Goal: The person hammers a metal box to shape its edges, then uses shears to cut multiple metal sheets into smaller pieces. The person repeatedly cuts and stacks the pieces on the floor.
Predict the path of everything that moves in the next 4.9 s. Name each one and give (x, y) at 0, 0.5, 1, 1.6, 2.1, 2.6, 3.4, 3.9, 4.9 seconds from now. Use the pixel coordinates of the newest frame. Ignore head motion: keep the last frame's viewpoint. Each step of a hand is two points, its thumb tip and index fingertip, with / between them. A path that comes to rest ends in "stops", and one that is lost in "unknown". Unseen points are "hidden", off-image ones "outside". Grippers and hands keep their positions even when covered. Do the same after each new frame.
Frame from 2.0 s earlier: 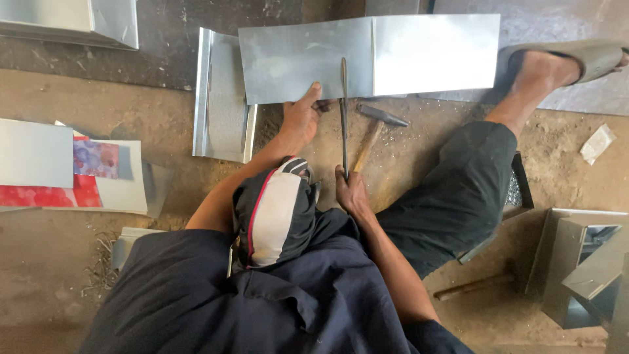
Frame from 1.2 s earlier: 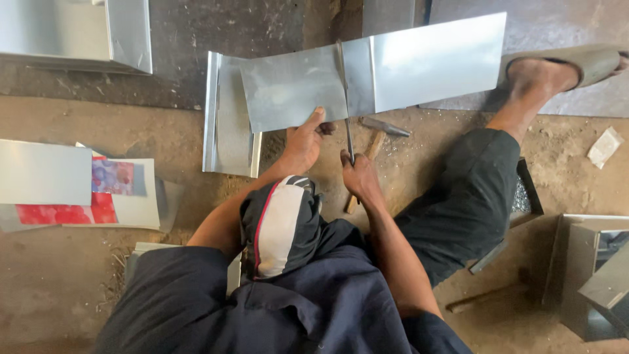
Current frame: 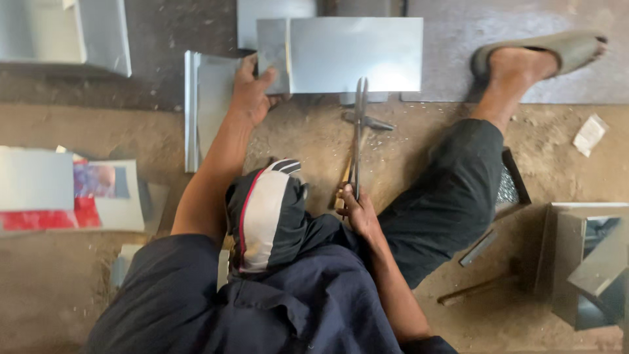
long metal shears: (358, 140) (329, 137) (330, 131) (331, 131) (332, 127) (318, 125) (316, 148) (314, 161) (314, 161)
wooden-handled hammer: (355, 152) (355, 152) (355, 152) (355, 152) (355, 152) (355, 152) (345, 149) (374, 185) (374, 82)
metal sheet with a seam: (340, 55) (313, 63) (315, 70) (319, 85) (293, 103) (231, 61) (249, 79) (287, 66) (370, 49)
left hand: (273, 67)/(268, 55) (249, 82)/(241, 68) (252, 92)/(241, 68) (256, 111)/(247, 85) (259, 129)/(254, 108) (218, 98)/(209, 76) (215, 91)/(219, 77) (252, 71)/(259, 63) (343, 40)/(335, 49)
right hand: (347, 186)/(340, 190) (332, 182)/(326, 185) (331, 174)/(329, 185) (329, 164)/(335, 180) (330, 157)/(338, 174) (326, 173)/(338, 190) (323, 159)/(347, 150) (372, 201)/(379, 212) (375, 132)/(377, 151)

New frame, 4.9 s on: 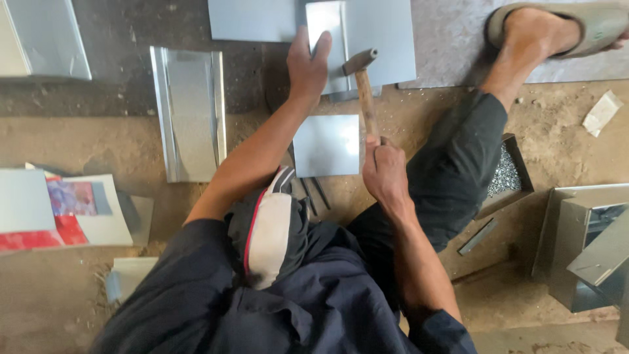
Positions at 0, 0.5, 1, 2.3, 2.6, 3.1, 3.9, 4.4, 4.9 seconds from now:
wooden-handled hammer: (366, 96) (364, 64) (368, 29) (364, 85) (363, 61) (362, 37) (390, 124) stops
metal sheet with a seam: (362, 41) (360, 43) (361, 42) (356, 44) (356, 46) (355, 48) (307, 106) (240, 91) (202, 67)
left hand: (328, 33)/(320, 43) (329, 32)/(317, 40) (329, 31)/(318, 39) (329, 51)/(324, 43) (328, 51)/(325, 39) (328, 51)/(322, 44) (282, 104)/(287, 86) (235, 117)/(229, 87) (186, 101)/(186, 78)
right hand: (369, 145)/(372, 165) (372, 109)/(376, 133) (370, 78)/(373, 101) (371, 129)/(373, 151) (367, 111)/(374, 133) (367, 78)/(368, 106) (335, 151)/(343, 155) (287, 195)/(298, 177) (287, 193)/(302, 175)

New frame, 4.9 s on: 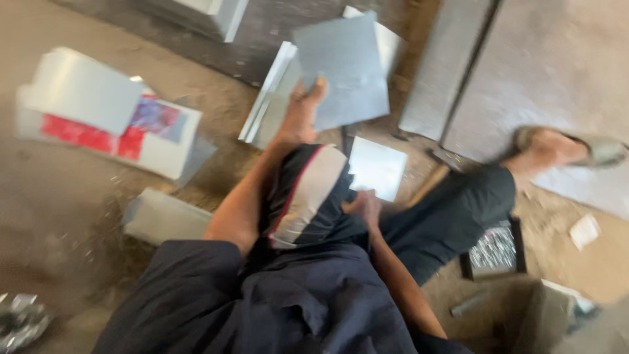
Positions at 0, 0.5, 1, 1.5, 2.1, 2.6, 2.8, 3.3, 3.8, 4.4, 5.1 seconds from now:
long metal shears: (345, 143) (347, 162) (403, 141) (375, 141) (374, 141) (373, 139) (375, 136) (369, 135) (365, 140) (380, 150) (437, 189)
metal sheet with a seam: (342, 71) (368, 61) (354, 30) (389, 36) (396, 51) (391, 64) (391, 82) (379, 102) (358, 121) (296, 91) (296, 82)
small metal strip with a seam: hidden hidden hidden hidden hidden hidden hidden hidden (382, 123) (369, 135) (367, 154)
left hand: (321, 86)/(322, 74) (338, 55)/(352, 52) (333, 36)/(338, 24) (368, 41)/(372, 25) (374, 59)/(377, 43) (369, 80)/(371, 65) (366, 93)/(369, 79) (360, 120)/(364, 109) (349, 119)/(350, 102) (286, 85)/(277, 68) (355, 162)/(382, 149)
right hand: (335, 196)/(353, 187) (338, 195)/(347, 196) (362, 183)/(357, 192) (362, 191)/(358, 182) (362, 187)/(358, 194) (363, 182)/(360, 196) (364, 181)/(359, 189) (362, 178)/(358, 189) (359, 177)/(361, 193) (365, 190)/(363, 209) (392, 226)/(382, 240)

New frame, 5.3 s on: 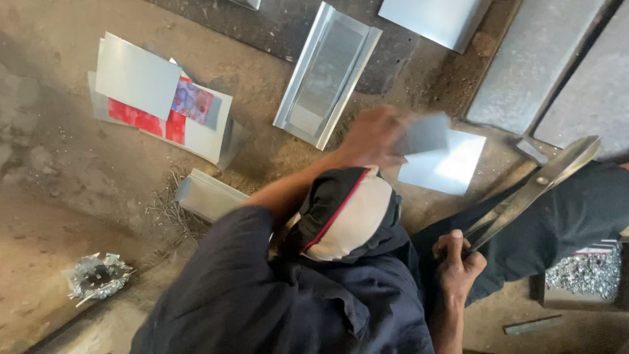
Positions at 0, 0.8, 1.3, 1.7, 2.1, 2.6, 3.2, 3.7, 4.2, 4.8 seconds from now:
long metal shears: (526, 195) (516, 191) (514, 193) (519, 193) (552, 233) (528, 157) (435, 129) (434, 131) (431, 125) (427, 126)
plain square metal sheet: (444, 162) (444, 162) (444, 162) (444, 162) (448, 165) (421, 96) outside (463, 19) (455, 33) (446, 71)
small metal strip with a seam: (421, 135) (330, 84) (329, 80) (329, 85) (317, 87) (317, 87) hidden hidden hidden hidden
left hand: (399, 161)/(411, 114) (342, 101)/(306, 68) (342, 99)/(305, 66) (352, 103)/(317, 66) (436, 167)/(449, 138) (400, 104)/(399, 85) (423, 20)/(434, 0) (433, 42)/(446, 14) (422, 66)/(434, 36) (415, 100)/(428, 80)
right hand: (456, 230)/(441, 246) (454, 228)/(440, 249) (454, 233)/(439, 252) (456, 233)/(441, 254) (484, 237)/(470, 240) (455, 184)/(449, 178) (414, 186)/(413, 171) (413, 186)/(408, 172) (411, 180)/(406, 186) (409, 177)/(408, 192)

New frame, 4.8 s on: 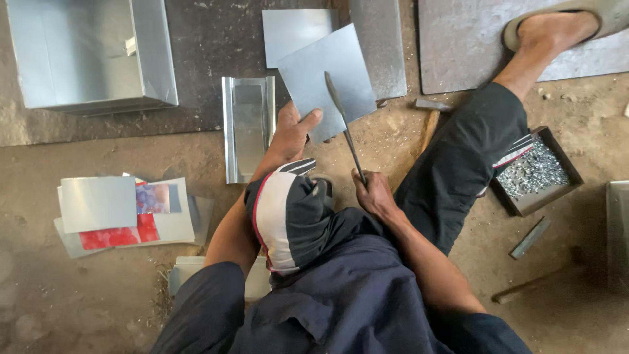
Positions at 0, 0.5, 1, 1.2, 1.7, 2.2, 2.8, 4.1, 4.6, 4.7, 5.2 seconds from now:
long metal shears: (345, 128) (348, 125) (349, 115) (369, 124) (394, 134) (396, 138) (438, 146) (416, 141) (438, 98) (403, 125) (371, 126)
plain rectangular metal sheet: (297, 32) (297, 32) (297, 32) (297, 32) (297, 32) (297, 32) (297, 32) (297, 32) (290, 33) (294, 32) outside
plain square metal sheet: (327, 84) (322, 107) (317, 114) (249, 116) (247, 115) (248, 117) (242, 107) (242, 107) hidden hidden hidden
small plain metal strip: hidden (355, 88) (328, 117) (328, 117) (328, 117) (328, 117) (348, 114) (230, 141) hidden hidden hidden
left hand: (318, 112)/(319, 95) (328, 128)/(332, 121) (307, 114)/(302, 105) (246, 115)/(238, 109) (237, 110)/(226, 98) (233, 116)/(221, 106) (358, 125)/(369, 125) (242, 138)/(232, 134) (276, 43)/(252, 24) (278, 32)/(247, 15) (244, 32)/(229, 21)
right hand: (354, 172)/(362, 184) (356, 164)/(364, 178) (354, 156)/(368, 171) (370, 163)/(379, 180) (388, 179)/(394, 203) (389, 182)/(393, 206) (413, 194)/(411, 216) (406, 189)/(407, 211) (398, 163)/(394, 181) (388, 170)/(382, 184) (372, 170)/(362, 177)

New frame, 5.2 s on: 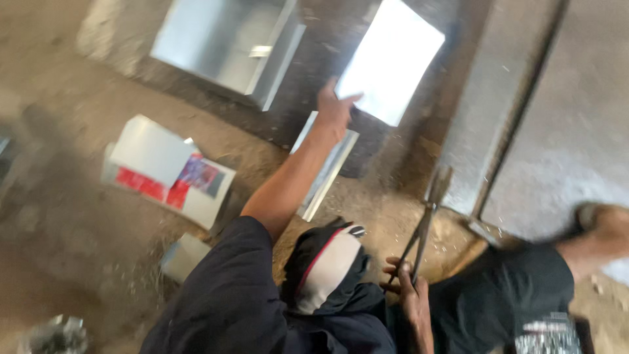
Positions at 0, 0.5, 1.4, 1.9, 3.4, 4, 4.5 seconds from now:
long metal shears: (425, 224) (403, 216) (402, 220) (400, 217) (421, 226) (427, 229) (479, 249)
plain rectangular metal sheet: (390, 61) (393, 116) (418, 146) (415, 151) (339, 159) (318, 159) (321, 156)
left hand: (363, 94)/(356, 79) (373, 139)/(377, 124) (398, 161)/(402, 142) (396, 184)/(400, 165) (337, 161)/(335, 146) (316, 153)/(308, 134) (344, 170)/(344, 150)
right hand: (406, 265)/(391, 263) (393, 266)/(386, 256) (390, 265)/(391, 280) (390, 261)/(389, 273) (400, 263)/(400, 284) (401, 268)/(398, 289) (428, 283)/(418, 304)

